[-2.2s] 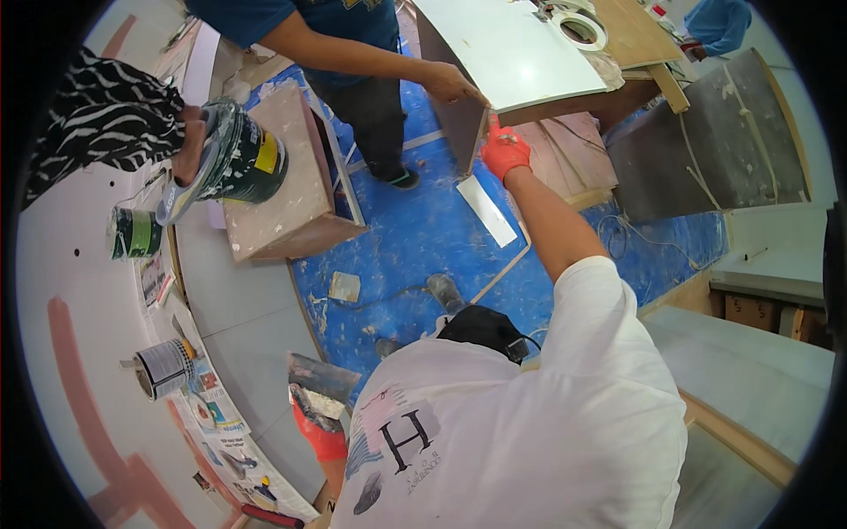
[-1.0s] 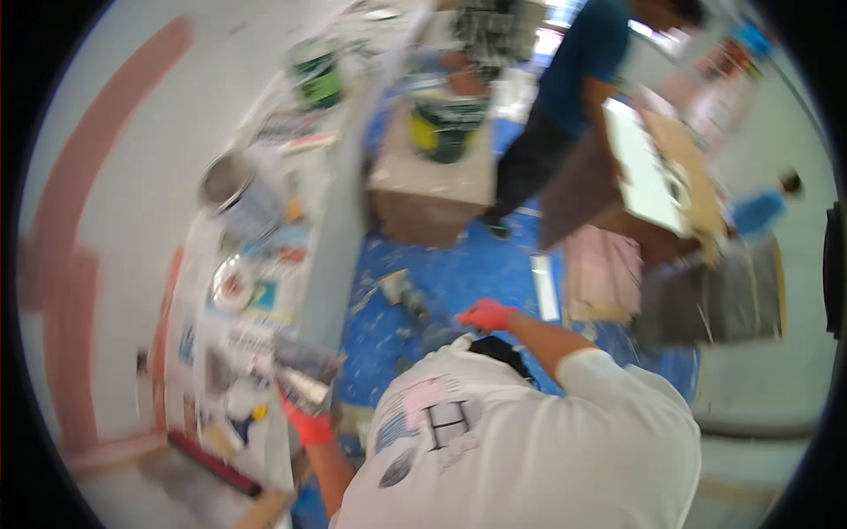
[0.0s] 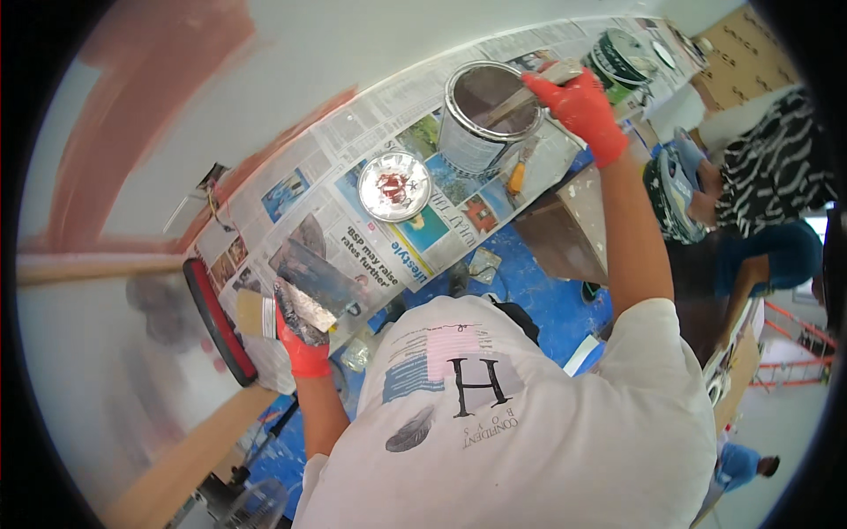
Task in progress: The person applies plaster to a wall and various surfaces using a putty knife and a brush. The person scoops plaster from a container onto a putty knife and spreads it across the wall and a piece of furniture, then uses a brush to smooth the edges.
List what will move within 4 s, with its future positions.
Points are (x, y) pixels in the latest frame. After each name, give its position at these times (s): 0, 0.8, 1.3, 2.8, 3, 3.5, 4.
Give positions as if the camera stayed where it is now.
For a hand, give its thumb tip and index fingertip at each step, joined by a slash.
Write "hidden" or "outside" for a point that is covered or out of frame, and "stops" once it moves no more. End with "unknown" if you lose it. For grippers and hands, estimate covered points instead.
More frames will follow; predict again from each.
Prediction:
rectangular scraper with white crusted grip: (311, 287) (433, 119) (465, 102) (435, 132) (434, 142) (363, 212) (250, 321)
wooden stirring stick: (525, 95) (627, 77) (590, 88) (565, 122) (541, 105) (522, 121) (522, 121)
left hand: (280, 289)/(288, 268) (402, 118)/(405, 100) (427, 73)/(449, 78) (397, 120)/(418, 115) (389, 128)/(413, 122) (328, 223)/(342, 205) (219, 337)/(235, 308)
right hand: (526, 83)/(538, 79) (700, 79)/(677, 76) (679, 103)/(652, 97) (601, 158)/(601, 129) (550, 120)/(552, 97) (486, 221)/(491, 197) (342, 312)/(323, 286)

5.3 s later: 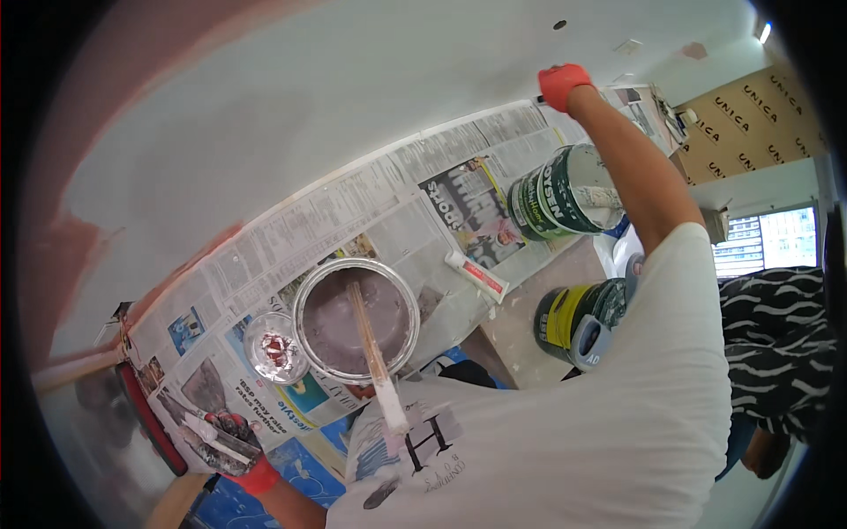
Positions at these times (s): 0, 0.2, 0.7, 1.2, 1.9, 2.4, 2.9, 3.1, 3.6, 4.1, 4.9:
rectangular scraper with white crusted grip: (212, 434) (213, 425) (221, 438) (238, 450) (234, 454) (231, 448) (237, 464) (223, 448) (238, 456) (234, 444) (211, 439)
paintbrush with blue and yellow handle: (543, 99) (404, 129) (459, 142) (454, 200) (454, 200) (457, 194) (459, 165) (310, 190) (482, 97) (344, 159) (477, 240)
left hand: (198, 445)/(204, 410) (200, 435)/(182, 408) (195, 451)/(208, 419) (213, 459)/(214, 428) (207, 466)/(225, 440) (202, 459)/(219, 432) (204, 479)/(218, 450) (193, 458)/(205, 425) (218, 468)/(219, 438) (194, 455)/(217, 430) (179, 456)/(179, 423)
right hand: (541, 93)/(548, 81) (446, 113)/(435, 103) (492, 116)/(493, 116) (415, 139)/(425, 135) (416, 154)/(420, 144) (461, 190)/(490, 161) (465, 152)/(470, 144) (325, 201)/(315, 180) (485, 99)/(485, 94) (336, 160)/(337, 149) (500, 272)/(494, 244)

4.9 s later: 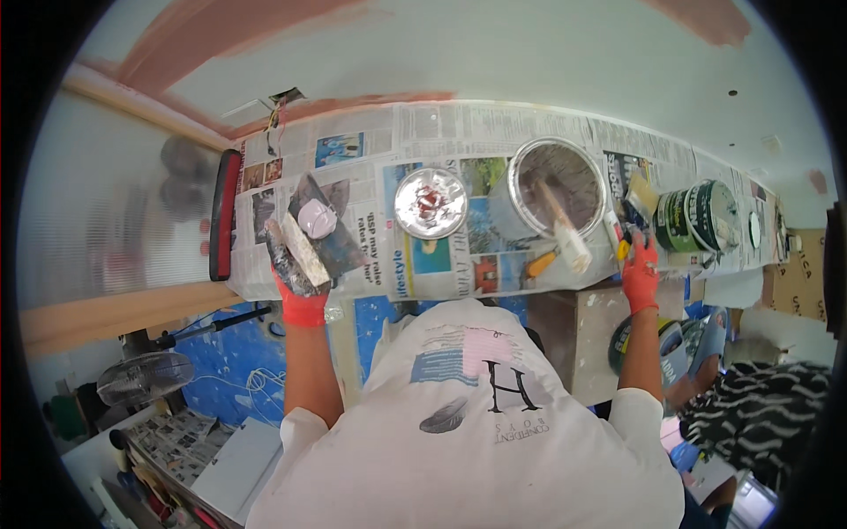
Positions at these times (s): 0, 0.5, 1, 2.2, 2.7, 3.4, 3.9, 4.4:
rectangular scraper with white crusted grip: (316, 234) (300, 250) (272, 269) (369, 204) (254, 183) (296, 240) (409, 159) (444, 123)
wooden stirring stick: (562, 225) (562, 225) (562, 225) (562, 225) (562, 225) (562, 225) (562, 225) (596, 191)
narrow putty knife with orange handle: (548, 259) (548, 259) (548, 259) (548, 259) (548, 259) (548, 259) (587, 230) (656, 174)
left hand: (267, 228)/(293, 201) (261, 251)/(275, 233) (234, 276)/(248, 258) (324, 200)/(338, 177) (219, 190)/(232, 172) (262, 240)/(276, 225) (354, 161)/(376, 127) (400, 108)/(423, 97)
right hand: (630, 258)/(637, 231) (480, 315)/(484, 303) (440, 288)/(446, 278) (606, 280)/(639, 259) (356, 275)/(374, 252) (463, 250)/(485, 241) (617, 290)/(629, 275) (629, 203)/(647, 176)

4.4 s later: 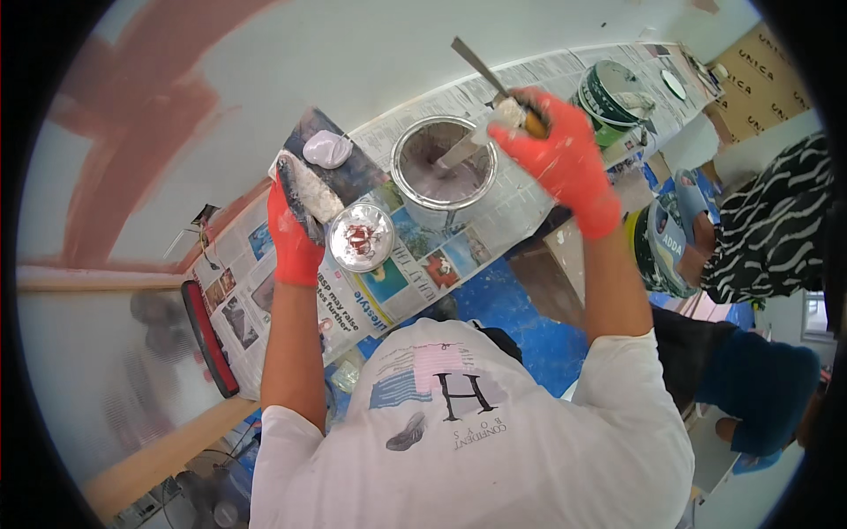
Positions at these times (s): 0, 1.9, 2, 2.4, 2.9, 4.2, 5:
rectangular scraper with white crusted grip: (320, 168) (335, 162) (330, 172) (346, 187) (380, 202) (398, 200) (352, 188)
narrow putty knife with orange handle: (503, 93) (475, 184) (470, 178) (475, 180) (499, 167) (450, 191) (484, 178)
left hand: (279, 178)/(294, 157) (296, 176)/(311, 163) (308, 193)/(299, 170) (316, 193)/(326, 174) (337, 191)/(355, 186) (369, 175)/(384, 174) (308, 183)/(321, 168)
right hand: (493, 133)/(502, 99) (492, 203)/(477, 186) (492, 204)/(475, 187) (500, 205)/(484, 189) (512, 194)/(502, 170) (498, 214)/(467, 199) (499, 210)/(485, 188)

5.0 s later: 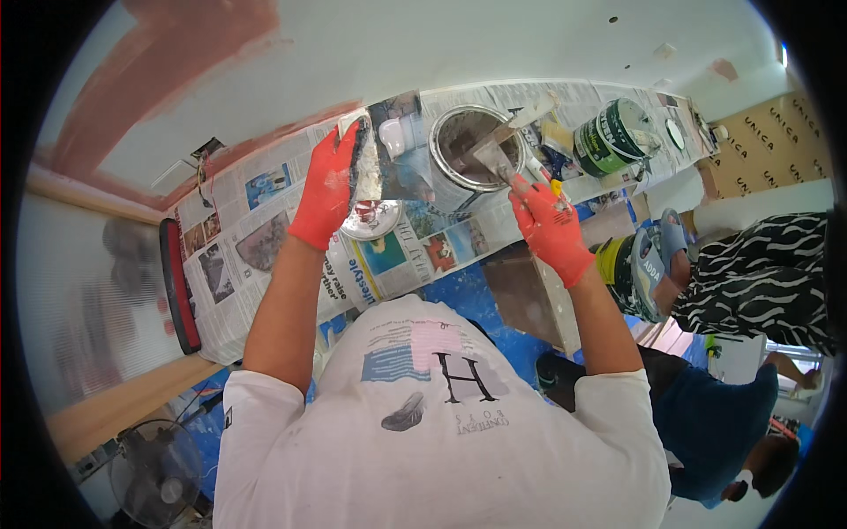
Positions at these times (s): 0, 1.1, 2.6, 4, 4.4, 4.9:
rectangular scraper with white crusted grip: (390, 148) (396, 187) (434, 207) (234, 244) (345, 195) (414, 234)
narrow putty knife with orange handle: (510, 172) (510, 184) (512, 221) (352, 270) stops
left hand: (351, 131)/(362, 122) (351, 164)/(372, 156) (394, 195)/(431, 197) (208, 267)/(222, 251) (277, 282)/(276, 278) (286, 285)/(274, 281)
right hand: (517, 203)/(510, 180) (518, 209)/(516, 185) (507, 241)/(509, 211) (281, 294)/(282, 267) (344, 240)/(346, 221) (428, 267)/(435, 250)

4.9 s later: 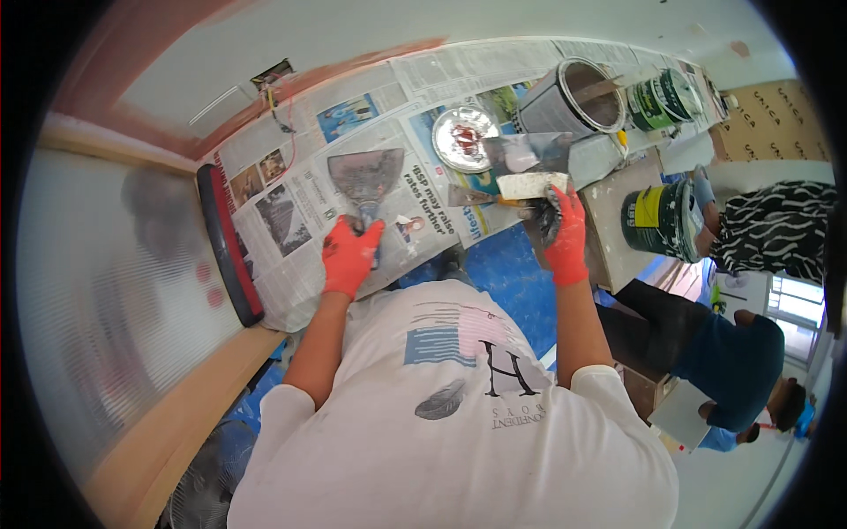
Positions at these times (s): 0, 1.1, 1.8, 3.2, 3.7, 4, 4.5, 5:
rectangular scraper with white crusted grip: (531, 167) (436, 164) stops
narrow putty knife with orange handle: (483, 198) (510, 227) (409, 217) (413, 226) (392, 208) (388, 201) (386, 203) (463, 171)
wide triangular putty knife with blue handle: (367, 185) (376, 214) (375, 217) (376, 217) (374, 217) (374, 216) (375, 216) (385, 217)
left hand: (380, 225)/(355, 225) (352, 245)/(339, 234) (359, 244)/(345, 242) (358, 243)/(342, 239) (356, 243)/(342, 241) (358, 242)/(343, 239) (358, 242)/(342, 239) (352, 258)/(347, 238)
right hand: (549, 197)/(554, 182) (524, 243)/(523, 222) (428, 223)/(414, 211) (431, 241)/(429, 234) (417, 225)/(417, 224) (414, 218)/(417, 215) (405, 216)/(410, 215) (468, 185)/(469, 158)

